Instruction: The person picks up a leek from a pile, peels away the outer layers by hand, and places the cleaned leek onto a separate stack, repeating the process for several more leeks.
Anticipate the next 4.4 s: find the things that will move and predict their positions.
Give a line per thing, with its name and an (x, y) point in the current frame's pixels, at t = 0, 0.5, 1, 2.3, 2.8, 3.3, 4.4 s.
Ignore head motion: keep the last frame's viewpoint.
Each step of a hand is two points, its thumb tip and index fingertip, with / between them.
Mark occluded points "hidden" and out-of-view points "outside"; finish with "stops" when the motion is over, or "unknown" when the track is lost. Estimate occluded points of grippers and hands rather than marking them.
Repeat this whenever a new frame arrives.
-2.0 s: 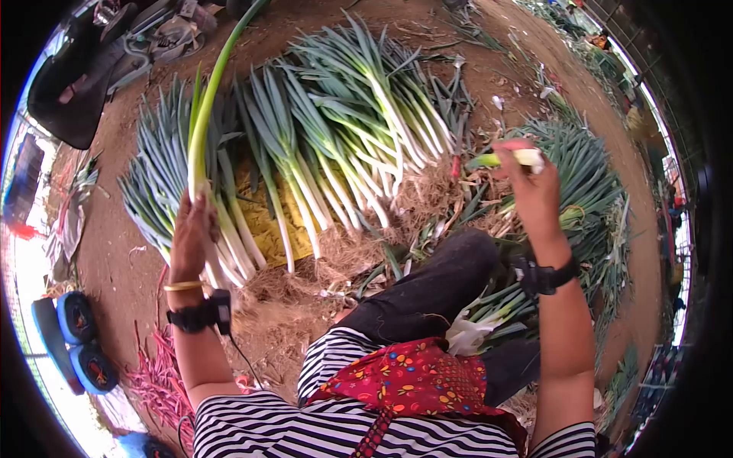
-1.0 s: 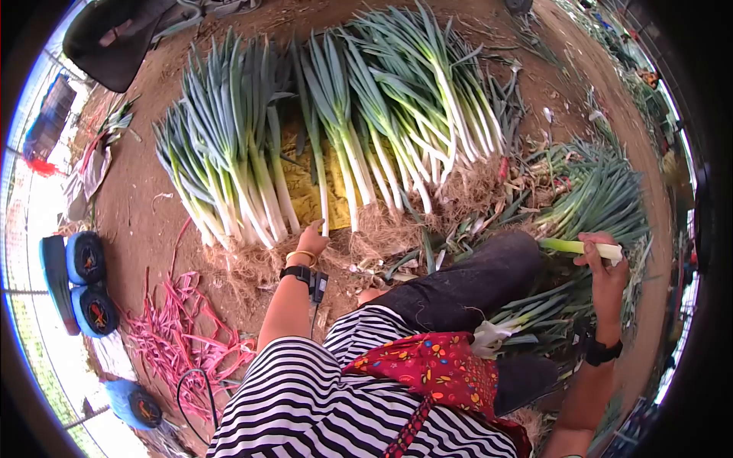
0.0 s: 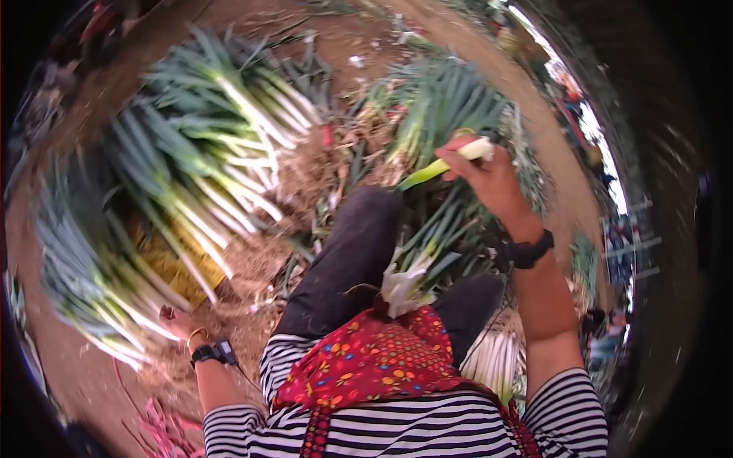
torn leek leaf with white end: (435, 169) (479, 234) hidden hidden hidden hidden hidden
bunch of stripped leek leaves: (421, 261) (421, 261) (421, 261) (439, 257) (484, 254) (593, 151) hidden
left hand: (174, 310)/(165, 304) (272, 187)/(266, 174) unknown
right hand: (457, 156)/(453, 150) (486, 224)/(483, 226) unknown

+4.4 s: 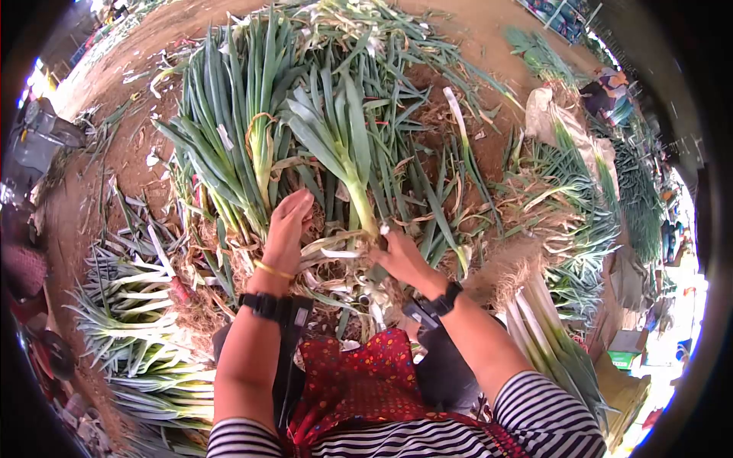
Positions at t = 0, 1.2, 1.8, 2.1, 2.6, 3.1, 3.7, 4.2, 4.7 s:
thick leek with fanned leaves: (361, 200) (258, 363) (185, 305) (191, 309) (212, 337) (201, 291) (199, 289) (186, 292) (216, 352)
left hand: (308, 197)/(307, 191) (260, 282)/(260, 253) (165, 258)/(170, 248) (172, 266)/(171, 252) (221, 268)/(217, 246) (154, 251)/(159, 245) (136, 254)/(149, 246) (123, 273)/(142, 259) (187, 255)/(207, 250)
right hand: (370, 252)/(384, 247) (288, 305)/(293, 292) (399, 286)/(403, 285) (377, 303)/(379, 273) (269, 317)/(264, 308) (341, 420)/(346, 412) (454, 421)/(461, 413) (413, 373)/(423, 333) (272, 322)/(280, 306)

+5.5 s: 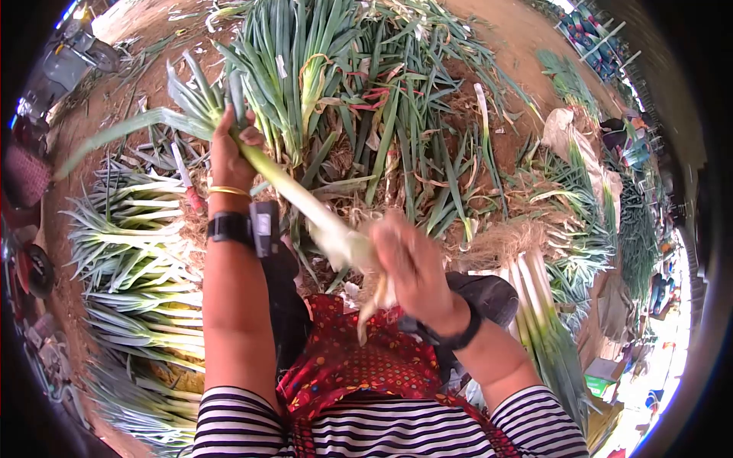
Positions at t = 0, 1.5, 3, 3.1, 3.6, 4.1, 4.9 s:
thick leek with fanned leaves: (261, 163) (302, 152) (274, 159) (273, 160) (283, 166) (296, 168) (245, 161)
left hand: (229, 105)/(240, 110) (271, 112)/(297, 111) (239, 100)/(271, 90) (236, 100)/(271, 92) (216, 110)/(295, 85) (283, 111)/(300, 118) (216, 104)/(229, 112)
right hand: (378, 241)/(368, 236) (325, 135)/(325, 139) (308, 192)/(309, 188) (309, 192)/(311, 187) (322, 201)/(316, 208) (362, 176)/(362, 172) (437, 417)/(442, 408)

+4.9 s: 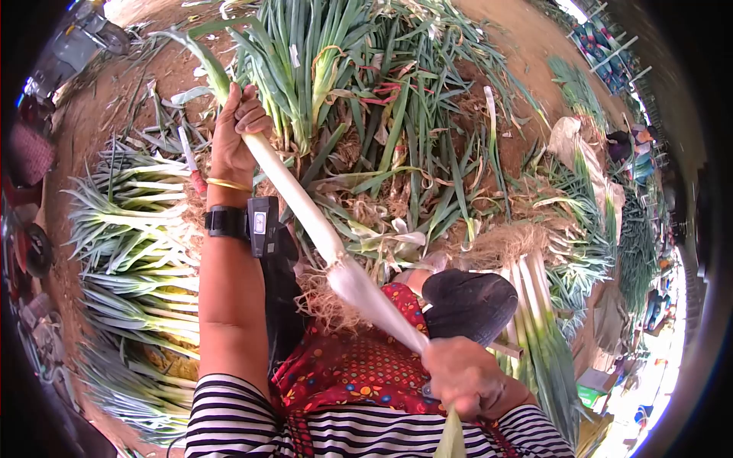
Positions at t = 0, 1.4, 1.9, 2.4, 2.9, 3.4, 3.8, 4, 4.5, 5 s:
long leek with curved stem: hidden (305, 134) (305, 134) (312, 130) (342, 61) (296, 68) (275, 110) (311, 125) (286, 130) (202, 107)
left hand: (232, 84)/(244, 92) (177, 136)/(173, 125) (248, 85)/(245, 80) (260, 70)/(265, 72) (250, 77)/(256, 80) (266, 82)/(292, 86) (220, 76)/(248, 59) (259, 93)/(286, 82) (256, 59)/(273, 68) (158, 38)/(166, 46)
right hand: (443, 408)/(447, 399) (345, 206)/(349, 198) (320, 159)/(326, 157) (310, 142)/(319, 144) (363, 86)/(354, 82) (272, 176)/(311, 128) (324, 194)/(343, 147) (343, 183)/(362, 134) (368, 241)/(375, 226) (433, 288)/(444, 293)

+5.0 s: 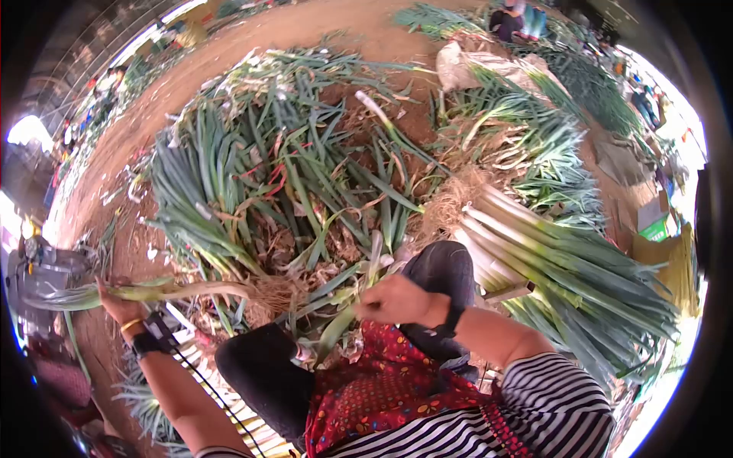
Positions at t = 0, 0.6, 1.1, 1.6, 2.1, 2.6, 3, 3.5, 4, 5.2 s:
long leek with curved stem: (155, 293) (185, 286) (189, 289) (208, 296) (180, 328) (196, 308) (206, 313) (164, 334) (171, 328) (194, 320)
left hand: (99, 271)/(107, 272) (139, 276)/(146, 260) (143, 275)/(156, 249) (156, 299)/(168, 283) (129, 312)/(140, 304) (160, 301)/(169, 291) (171, 305)/(184, 295) (121, 323)/(127, 322) (116, 328)/(126, 314) (149, 323)/(169, 303)
right hand: (358, 314)/(377, 309) (231, 286)/(221, 262) (241, 282)/(243, 275) (289, 225)/(276, 232) (335, 337)/(345, 342) (226, 306)/(228, 277) (238, 253)/(235, 265) (339, 271)/(341, 258) (231, 316)/(232, 305) (272, 261)/(263, 272)

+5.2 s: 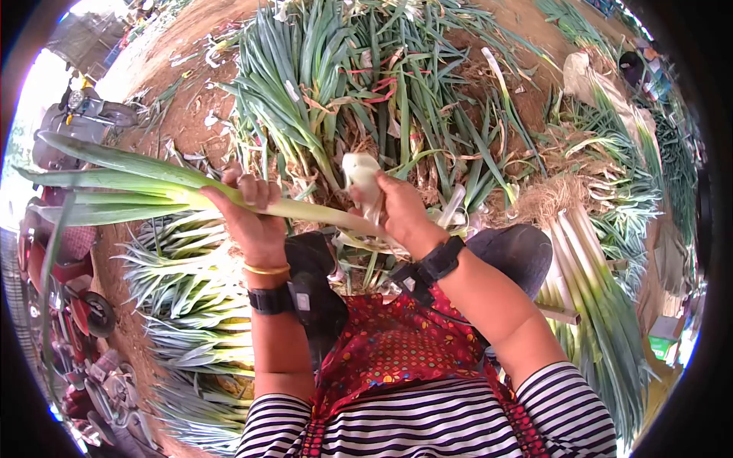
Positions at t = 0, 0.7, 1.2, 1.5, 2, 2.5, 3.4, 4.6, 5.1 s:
long leek with curved stem: (261, 204) (223, 208) (240, 210) (252, 212) (257, 217) (228, 230) (205, 236) (582, 149) (632, 273)
left hand: (196, 192)/(235, 173) (145, 197)/(176, 196) (147, 199)/(195, 186) (171, 202)/(227, 185) (161, 205)/(212, 191) (146, 204)/(185, 188) (181, 216)/(190, 220) (635, 130)/(614, 82) (620, 255)/(627, 251)
right hand: (380, 170)/(362, 177) (527, 227)/(498, 231) (306, 211)/(298, 186) (269, 193)/(267, 206) (285, 204)/(282, 199) (389, 186)/(389, 170) (364, 285)/(372, 282) unknown

